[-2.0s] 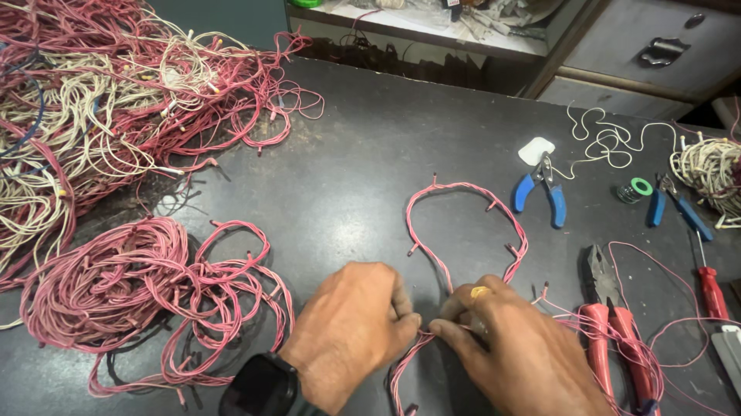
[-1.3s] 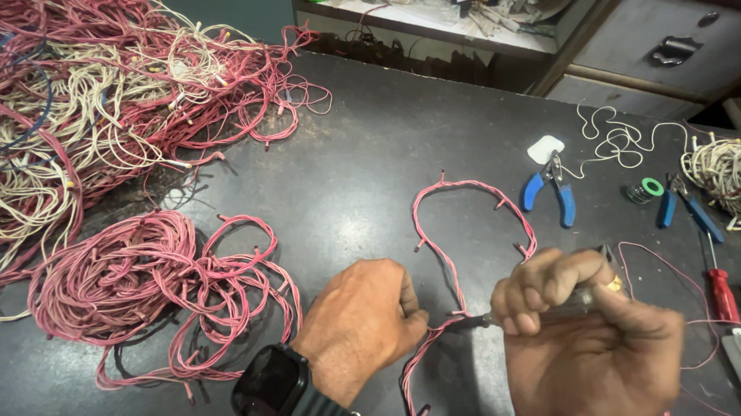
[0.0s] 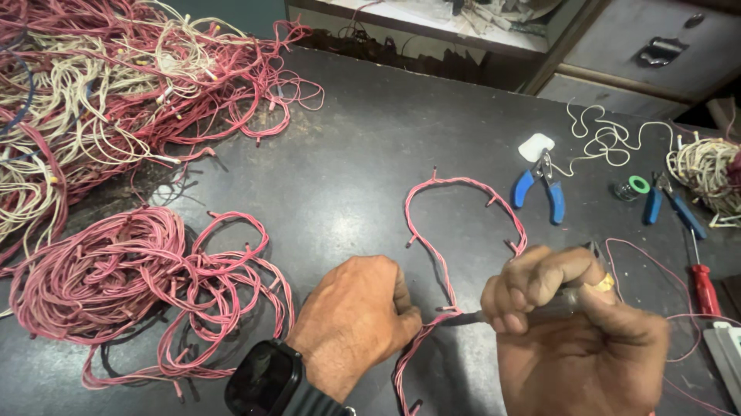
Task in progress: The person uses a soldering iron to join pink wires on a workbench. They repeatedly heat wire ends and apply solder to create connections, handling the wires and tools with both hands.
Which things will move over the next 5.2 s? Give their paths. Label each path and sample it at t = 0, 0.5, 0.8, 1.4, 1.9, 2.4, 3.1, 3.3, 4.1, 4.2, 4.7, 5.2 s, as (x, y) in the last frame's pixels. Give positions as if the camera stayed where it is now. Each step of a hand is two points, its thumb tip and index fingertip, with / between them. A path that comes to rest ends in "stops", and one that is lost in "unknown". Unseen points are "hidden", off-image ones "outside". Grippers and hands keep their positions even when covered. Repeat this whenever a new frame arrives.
slim clear-handled tool with dark tip: (533, 307) (527, 306) (526, 303) (520, 305) (519, 306) (520, 306) (518, 306) (518, 305) (500, 283) stops
right hand: (607, 300)/(550, 302) (607, 294)/(548, 306) (602, 296)/(546, 300) (590, 295)/(533, 300) (585, 295)/(529, 300) (589, 294)/(531, 300) (586, 293)/(530, 300) (582, 291)/(527, 297) (557, 257)/(513, 249) (555, 258)/(513, 247) (556, 258)/(511, 248) (560, 252)/(508, 237)

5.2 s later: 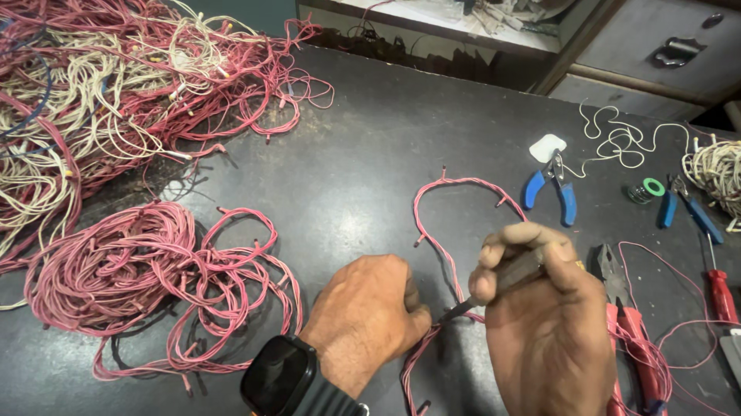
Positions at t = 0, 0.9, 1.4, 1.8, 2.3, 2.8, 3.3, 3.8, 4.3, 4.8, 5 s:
pink twisted string-light wire: (452, 265) (449, 262) (449, 261) (450, 261) (450, 260) (450, 260) (450, 260) (446, 264) (436, 265) (456, 269) (464, 283)
slim clear-handled tool with dark tip: (504, 282) (515, 283) (514, 283) (513, 283) (510, 283) (513, 282) (631, 284) (504, 332) (462, 356) (492, 318) (489, 327)
left hand: (419, 314)/(403, 308) (420, 317)/(407, 311) (418, 316)/(406, 311) (418, 316)/(405, 311) (419, 313)/(403, 303) (419, 315)/(403, 307) (414, 309)/(400, 305) (409, 313)/(402, 308) (416, 303)/(411, 302) (429, 304)/(423, 300) (428, 302)/(422, 292)
right hand: (566, 252)/(514, 236) (583, 264)/(534, 253) (582, 266)/(529, 257) (579, 262)/(528, 255) (572, 266)/(526, 258) (571, 255)/(527, 249) (675, 225)/(640, 236) (475, 357)/(473, 335) (444, 370)/(431, 348) (469, 325)/(465, 307) (471, 337)/(469, 324)

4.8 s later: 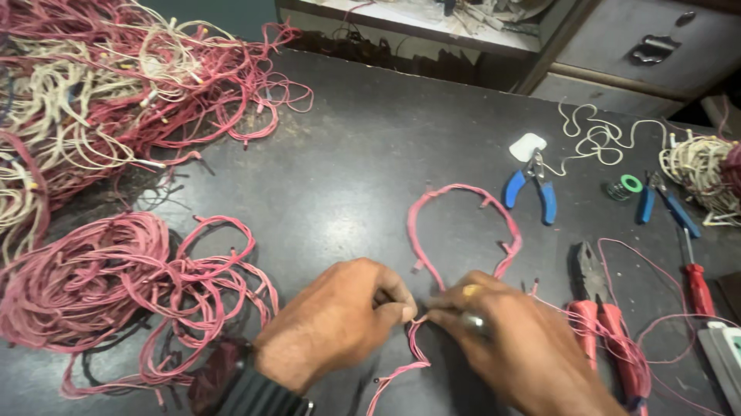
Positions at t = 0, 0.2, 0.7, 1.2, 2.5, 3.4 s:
pink twisted string-light wire: (435, 276) (444, 289) (444, 290) (443, 286) hidden (440, 283)
slim clear-handled tool with dark tip: (474, 324) (471, 333) (548, 289) (508, 296) (502, 298) (484, 284)
right hand: (451, 332)/(447, 313) (453, 343)/(451, 330) (600, 224)/(517, 230) (574, 282)/(517, 286) (568, 284)/(508, 290) (546, 255)/(495, 247)

